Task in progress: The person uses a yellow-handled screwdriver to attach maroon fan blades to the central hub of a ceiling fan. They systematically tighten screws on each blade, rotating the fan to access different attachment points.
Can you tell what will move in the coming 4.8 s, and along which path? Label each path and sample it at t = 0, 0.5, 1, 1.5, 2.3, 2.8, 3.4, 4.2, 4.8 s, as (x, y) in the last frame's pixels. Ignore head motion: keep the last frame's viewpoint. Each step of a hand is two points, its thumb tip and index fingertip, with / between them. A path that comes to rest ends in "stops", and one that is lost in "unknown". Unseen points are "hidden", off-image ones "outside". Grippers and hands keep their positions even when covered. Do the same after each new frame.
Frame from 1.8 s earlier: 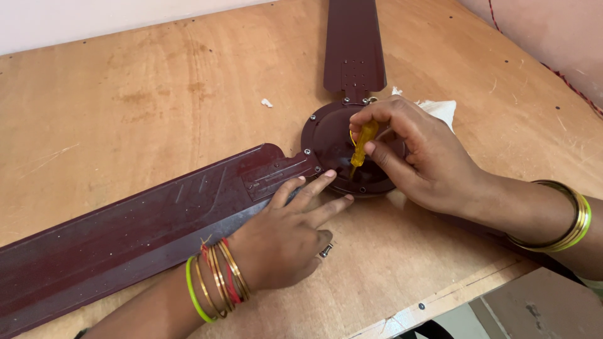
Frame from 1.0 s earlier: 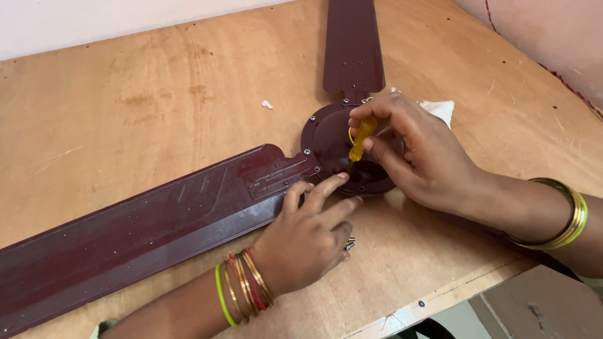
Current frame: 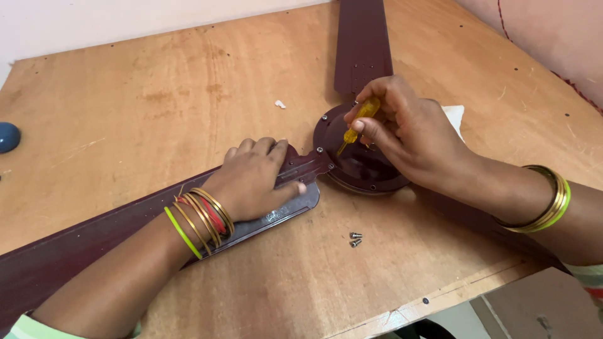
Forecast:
yellow-handled screwdriver: (356, 127) (352, 111) (351, 132) (354, 137) (346, 143) (339, 139) (343, 140) (349, 133) (348, 135)
maroon ceiling fan: (364, 148) (369, 149) (372, 154) stops
maroon fan blade: (132, 235) (143, 245) (147, 255) (145, 264) (144, 265) (146, 265) (147, 256) (155, 249) (157, 248)
left hand: (300, 189)/(280, 142) (302, 223)/(309, 153) (303, 239)/(315, 165) (309, 250)/(319, 173) (316, 250)/(321, 173) stops
right hand: (359, 121)/(364, 100) (351, 107)/(364, 86) (351, 130)/(360, 105) (357, 132)/(366, 108) (344, 147)/(355, 119) (338, 141)/(329, 117) (337, 147)/(329, 104) (339, 141)/(343, 96) (340, 145)/(334, 114)

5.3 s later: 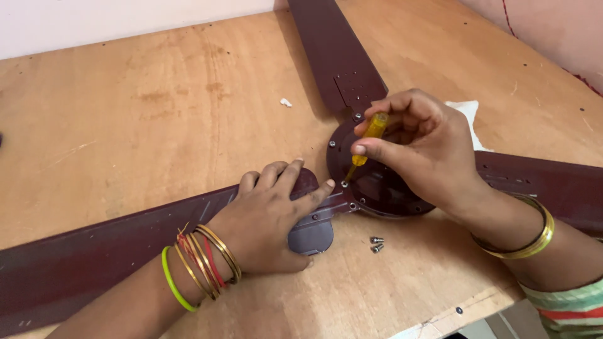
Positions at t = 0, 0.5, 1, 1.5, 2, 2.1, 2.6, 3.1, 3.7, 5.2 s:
maroon fan blade: (141, 250) (144, 239) (154, 237) stops
left hand: (304, 262)/(327, 181) (305, 264)/(328, 182) (342, 219)/(338, 168) (344, 223)/(337, 172) stops
right hand: (361, 146)/(369, 115) (373, 161)/(354, 135) (368, 147)/(380, 110) (376, 150)/(357, 117) (376, 143)/(380, 98) (378, 142)/(371, 105) (377, 139)/(371, 98) (380, 140)/(378, 100) (376, 142)/(372, 103) (372, 142)/(376, 97)

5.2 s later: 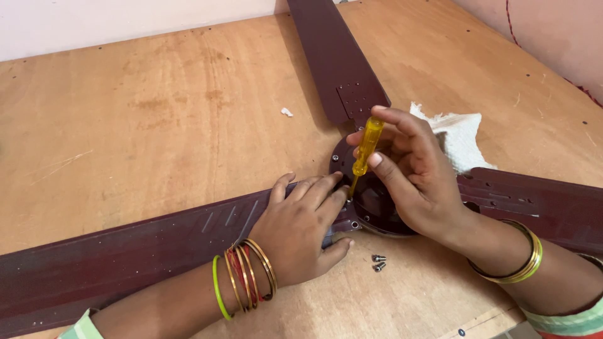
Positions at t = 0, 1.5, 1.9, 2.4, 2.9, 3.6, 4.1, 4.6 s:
yellow-handled screwdriver: (364, 155) (374, 161) (370, 155) (368, 155) (370, 157) (375, 163) (372, 158) (387, 147)
maroon fan blade: (151, 254) (150, 255) (150, 254) (148, 257) (147, 263) stops
left hand: (346, 244)/(339, 189) (346, 244)/(340, 184) (348, 245)/(342, 184) (353, 235)/(342, 186) (345, 209)/(345, 198) (338, 205)/(351, 191) (340, 207)/(349, 194) (343, 207)/(343, 191)
right hand: (374, 161)/(378, 115) (368, 166)/(387, 127) (375, 161)/(383, 117) (377, 156)/(382, 114) (365, 168)/(381, 119) (365, 172)/(383, 123) (369, 171)/(382, 120) (393, 151)/(415, 110)

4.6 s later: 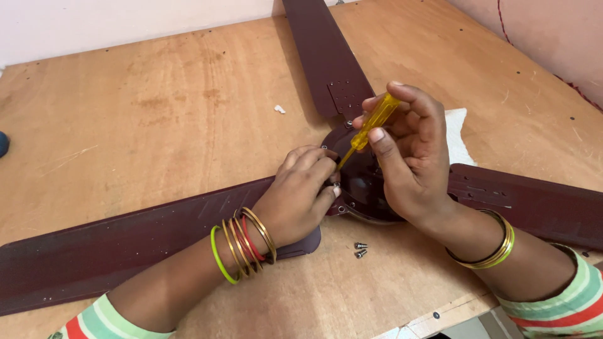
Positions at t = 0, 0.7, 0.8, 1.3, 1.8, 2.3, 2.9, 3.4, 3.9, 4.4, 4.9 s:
yellow-handled screwdriver: (367, 130) (384, 117) (382, 117) (385, 118) (382, 121) (381, 118) (379, 120) (377, 127) (375, 134) (366, 149) (362, 153)
maroon fan blade: (146, 240) (144, 242) (144, 241) (146, 241) (148, 241) (149, 250) (159, 251) (157, 257) (129, 245) (114, 227) (124, 224)
silver screw: (336, 185) hidden hidden hidden hidden hidden hidden (369, 269) (369, 269) (369, 269) (349, 285)
left hand: (332, 191)/(332, 176) (345, 183)/(333, 177) (344, 181)/(330, 181) (347, 184)/(327, 180) (328, 192)/(334, 189) (364, 228)/(349, 216) (357, 269)/(359, 247) (341, 264)/(334, 206) (306, 222)/(310, 179) (272, 185)/(268, 161) (348, 295)/(365, 287)
right hand: (373, 134)/(392, 95) (385, 122)/(413, 94) (383, 120)/(409, 95) (384, 121)/(409, 97) (380, 124)/(403, 101) (381, 123)/(404, 100) (378, 126)/(399, 102) (376, 129)/(393, 108) (373, 140)/(389, 116) (368, 151)/(377, 139) (365, 154)/(372, 146)

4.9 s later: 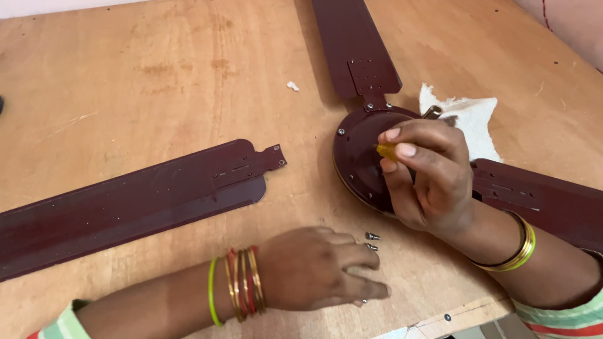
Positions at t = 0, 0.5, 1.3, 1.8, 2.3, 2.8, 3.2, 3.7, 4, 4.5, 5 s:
yellow-handled screwdriver: (387, 151) (455, 115) hidden hidden (404, 106) (390, 116) (366, 138) hidden hidden hidden (354, 150)
maroon ceiling fan: (391, 161) (391, 161) (391, 161) (395, 164) (381, 172) (371, 181) (349, 186) (329, 193) (332, 197) stops
silver screw: (364, 301) (355, 238) stops
left hand: (355, 300)/(375, 292) (354, 246)/(354, 237) (345, 180)/(325, 135) (347, 140)/(343, 133) (332, 158)/(331, 142) (321, 179)/(313, 155) (295, 183)/(292, 153) (273, 188)/(271, 159) (280, 203)/(274, 172) (297, 241)/(279, 166) (308, 256)/(276, 172)
right hand: (389, 151)/(402, 146) (454, 116)/(493, 94) (424, 112)/(419, 97) (395, 122)/(426, 80) (373, 128)/(403, 88) (361, 136)/(388, 101) (341, 167)/(366, 128) (324, 232)/(347, 134) (339, 236)/(337, 135) (347, 235)/(338, 139) (355, 230)/(334, 139)

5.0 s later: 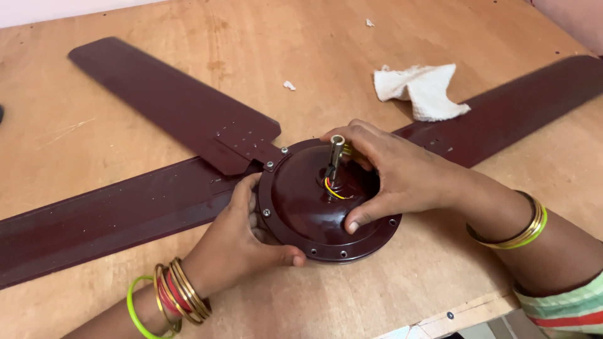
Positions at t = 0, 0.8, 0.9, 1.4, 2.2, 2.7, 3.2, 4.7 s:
yellow-handled screwdriver: (346, 150) (355, 127) (359, 123) (423, 68) (336, 148) (333, 147) (339, 142) (329, 132)
maroon ceiling fan: (329, 200) (337, 180) (339, 173) (351, 160) stops
left hand: (303, 258)/(271, 174) (331, 242)/(276, 152) (337, 234)/(278, 151) (355, 216)/(276, 148) (351, 223)/(285, 148) (356, 225)/(286, 144) (359, 228)/(282, 151) (358, 224)/(281, 151)
right hand: (349, 231)/(326, 139) (364, 204)/(337, 122) (367, 197)/(344, 117) (425, 77)/(413, 56) (344, 153)/(336, 108) (342, 156)/(340, 110) (348, 146)/(355, 101) (341, 140)/(327, 91)

